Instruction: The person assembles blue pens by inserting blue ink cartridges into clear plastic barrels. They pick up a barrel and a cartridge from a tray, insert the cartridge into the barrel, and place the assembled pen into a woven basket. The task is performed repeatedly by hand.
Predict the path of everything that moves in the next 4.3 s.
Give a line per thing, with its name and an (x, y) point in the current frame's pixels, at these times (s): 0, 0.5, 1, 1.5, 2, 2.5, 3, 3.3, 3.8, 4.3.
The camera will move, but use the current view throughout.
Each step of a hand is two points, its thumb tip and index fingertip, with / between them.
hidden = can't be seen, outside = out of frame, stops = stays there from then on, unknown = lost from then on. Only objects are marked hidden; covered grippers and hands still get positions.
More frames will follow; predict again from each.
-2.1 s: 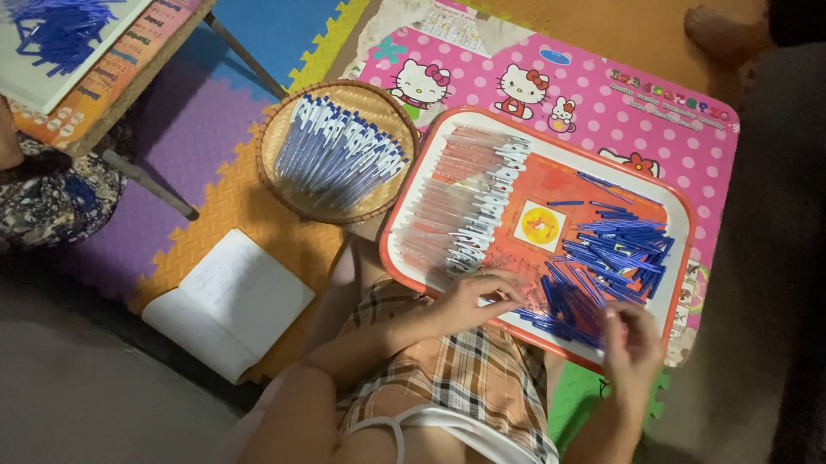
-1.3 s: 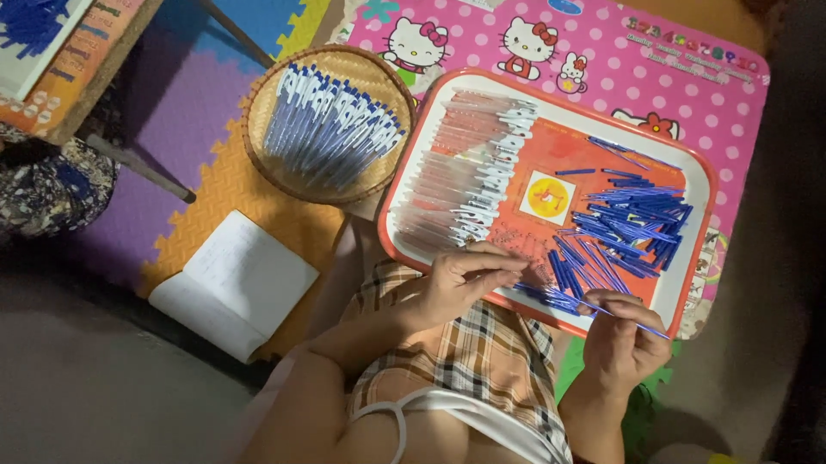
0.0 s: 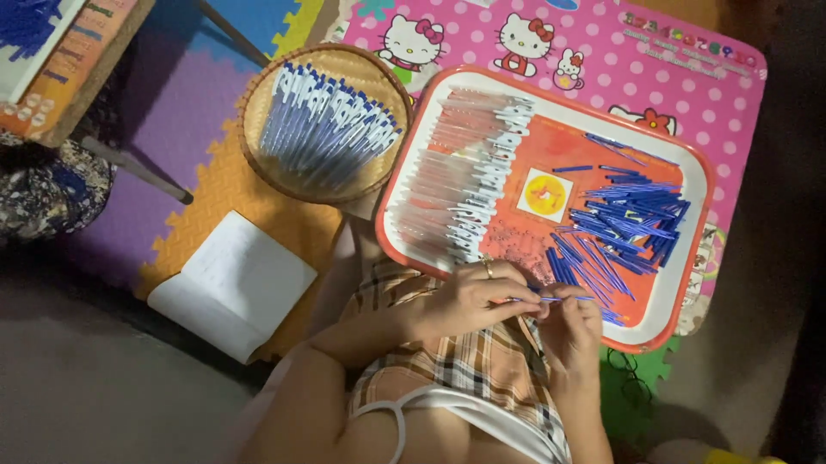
thin blue ink cartridge: (558, 298) (583, 293) (577, 290) (554, 291) (544, 277) hidden hidden hidden hidden hidden
clear pen barrel with white clip: hidden hidden (448, 231) (473, 258) (494, 291) (485, 273) (477, 262) (503, 273) (503, 286) (511, 302)
blue pen plunger tube: hidden hidden hidden hidden hidden hidden (575, 282) (542, 289) (561, 300) (577, 288)
left hand: (536, 307)/(539, 297) (464, 230)/(476, 210) (470, 242)/(479, 234) (489, 270)/(497, 267) (492, 299)/(506, 279) (479, 276)/(493, 259) (480, 273)/(494, 246) (518, 297)/(522, 263) (528, 298)/(532, 287) (512, 309)/(534, 293)
right hand: (570, 299)/(557, 295) (614, 298)/(606, 287) (595, 299)/(587, 288) (558, 294)/(554, 286) (527, 285)/(565, 244) (513, 281)/(517, 249) (578, 293)/(583, 281) (557, 305)/(558, 294) (576, 305)/(572, 297) (586, 285)/(590, 283)

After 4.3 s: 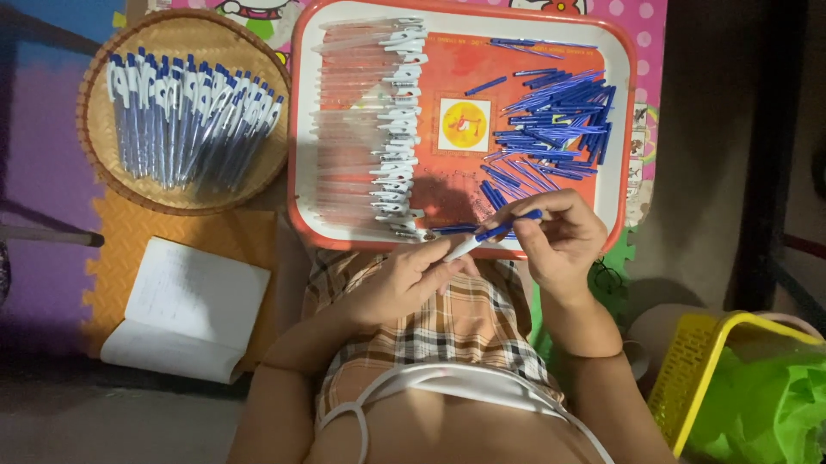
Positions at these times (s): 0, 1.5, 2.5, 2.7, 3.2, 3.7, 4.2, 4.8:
clear pen barrel with white clip: (452, 254) (467, 235) (163, 119) (102, 96) hidden hidden hidden hidden
blue pen plunger tube: (508, 224) (491, 210) hidden hidden hidden hidden hidden hidden
left hand: (454, 261)/(473, 237) (454, 258)/(465, 249) (285, 210)/(310, 206) (110, 131)/(101, 86) (223, 131)/(203, 97) (453, 198)/(453, 193) (447, 194)/(461, 183) (452, 187)/(455, 184)
right hand: (516, 219)/(521, 213) (450, 242)/(451, 210) (525, 219)/(541, 180) (601, 213)/(628, 178) (613, 223)/(641, 190) (607, 220)/(615, 184) (560, 188)/(561, 174) (565, 187)/(569, 175)

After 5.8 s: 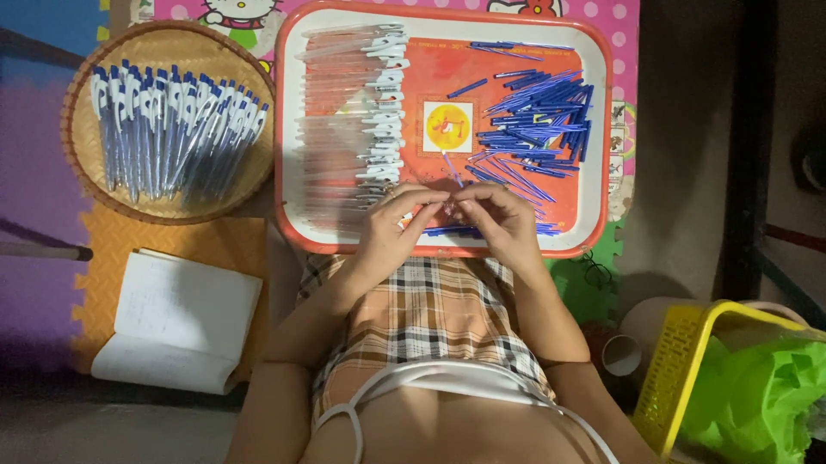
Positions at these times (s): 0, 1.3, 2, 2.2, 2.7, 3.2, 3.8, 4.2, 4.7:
thin blue ink cartridge: (456, 177) (584, 208) (529, 234) (521, 236) (492, 242) (521, 214) (517, 227) (498, 230) (417, 229)
clear pen barrel with white clip: hidden hidden hidden hidden hidden hidden (391, 197) (402, 210) (391, 244)
left hand: (438, 205)/(449, 195) (420, 181)/(422, 182) (452, 243)/(454, 233) (452, 242)/(453, 235) (452, 245)/(455, 242) (383, 159)/(381, 160) (407, 201)/(415, 197) (417, 212)/(422, 208) (391, 246)/(396, 237)
right hand: (456, 205)/(453, 196) (569, 208)/(562, 197) (537, 235)/(538, 229) (526, 238)/(525, 232) (484, 243)/(482, 238) (531, 217)/(524, 209) (525, 228)/(524, 222) (493, 232)/(489, 227) (409, 239)/(406, 203)

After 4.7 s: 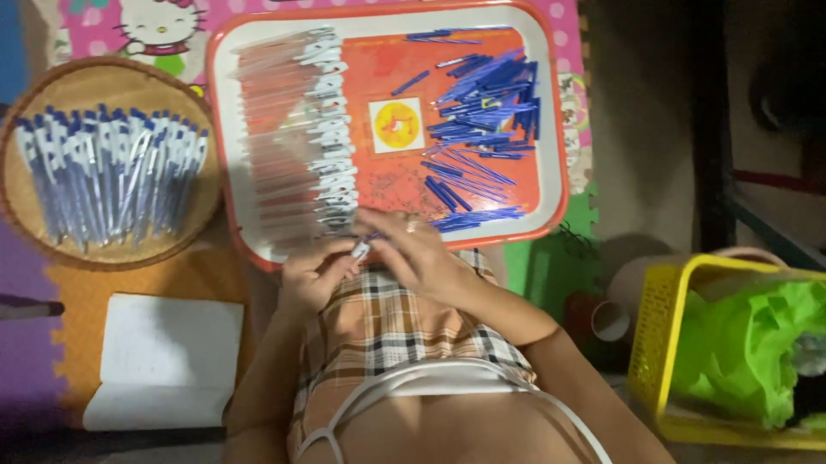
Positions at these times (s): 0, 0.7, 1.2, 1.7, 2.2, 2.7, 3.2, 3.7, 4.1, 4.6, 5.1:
clear pen barrel with white clip: (356, 253) (327, 241) (361, 234) (390, 232) (403, 254) (415, 251) (412, 249) (416, 236) (433, 254) (452, 245) (29, 171)
blue pen plunger tube: hidden (463, 192) (450, 218) (448, 236) (477, 211) (459, 217) (435, 209) (438, 208) (455, 239) (477, 226) hidden
left hand: (357, 255)/(360, 245) (328, 238)/(343, 235) (385, 245)/(380, 228) (419, 242)/(412, 227) (410, 259)/(433, 277) (413, 260)/(433, 256) (420, 270)/(442, 261) (419, 249)/(426, 230) (424, 268)/(434, 260) (430, 264)/(439, 261) (56, 170)/(80, 187)
right hand: (368, 248)/(358, 212) (470, 209)/(469, 188) (461, 222)/(455, 212) (450, 240)/(452, 228) (495, 210)/(490, 202) (460, 216)/(456, 209) (447, 221)/(426, 191) (387, 246)/(383, 217) (474, 236)/(418, 256) (433, 257)/(432, 237) (505, 188)/(517, 153)

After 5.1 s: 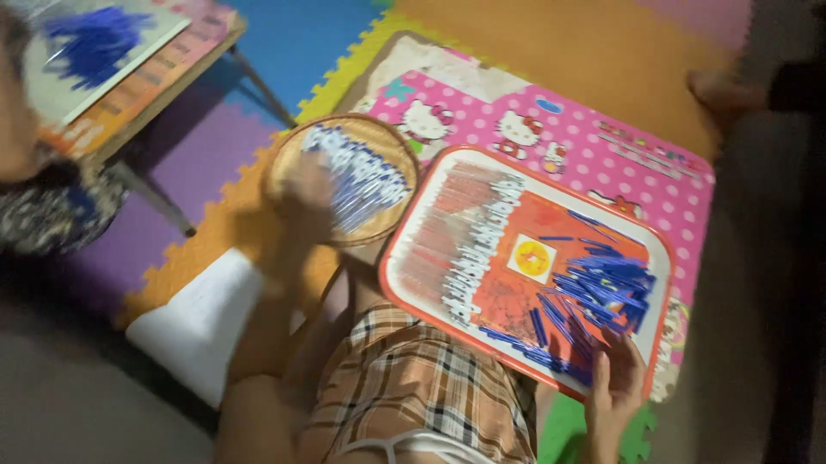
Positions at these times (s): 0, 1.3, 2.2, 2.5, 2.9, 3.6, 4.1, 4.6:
left hand: (324, 169)/(322, 184) (501, 298)/(502, 299) (517, 338)/(526, 330) (514, 337)/(521, 336) (518, 340)/(525, 339) (523, 350)/(533, 350) (530, 362)/(537, 363) (541, 362)/(546, 363)
right hand: (601, 357)/(620, 337) (580, 342)/(574, 328) (589, 298)/(587, 286) (597, 306)/(595, 304) (598, 310)/(597, 301) (631, 322)/(633, 313) (629, 307)/(631, 302) (645, 324)/(647, 314)

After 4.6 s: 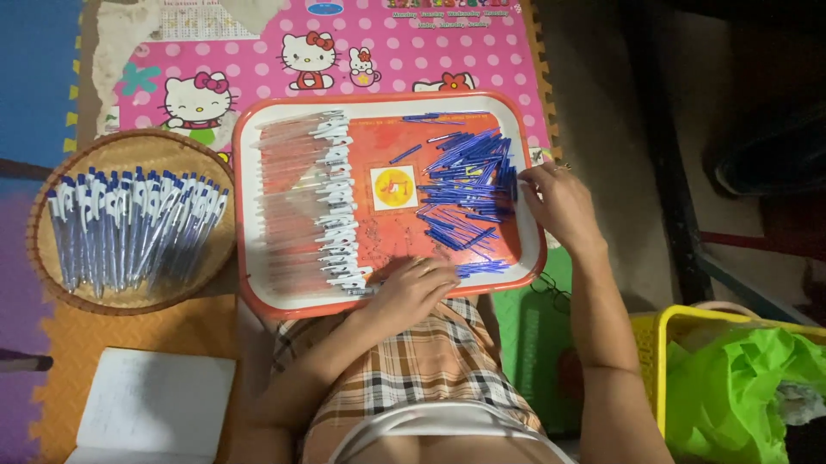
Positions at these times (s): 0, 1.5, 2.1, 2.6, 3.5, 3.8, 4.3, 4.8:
thin blue ink cartridge: hidden hidden hidden (492, 183) (475, 262) (482, 269) (453, 276) (446, 273)
left hand: (451, 284)/(456, 281) (432, 299)/(438, 296) (404, 276)/(408, 271) (404, 274)/(407, 269) (407, 278)/(409, 271) (413, 278)/(406, 261) (416, 284)/(415, 271) (401, 286)/(403, 261)
right hand: (522, 190)/(521, 179) (432, 281)/(422, 269) (490, 197)/(492, 190) (492, 185)/(492, 180) (489, 258)/(478, 260) (507, 270)/(496, 266) (470, 274)/(462, 270) (483, 263)/(469, 260)

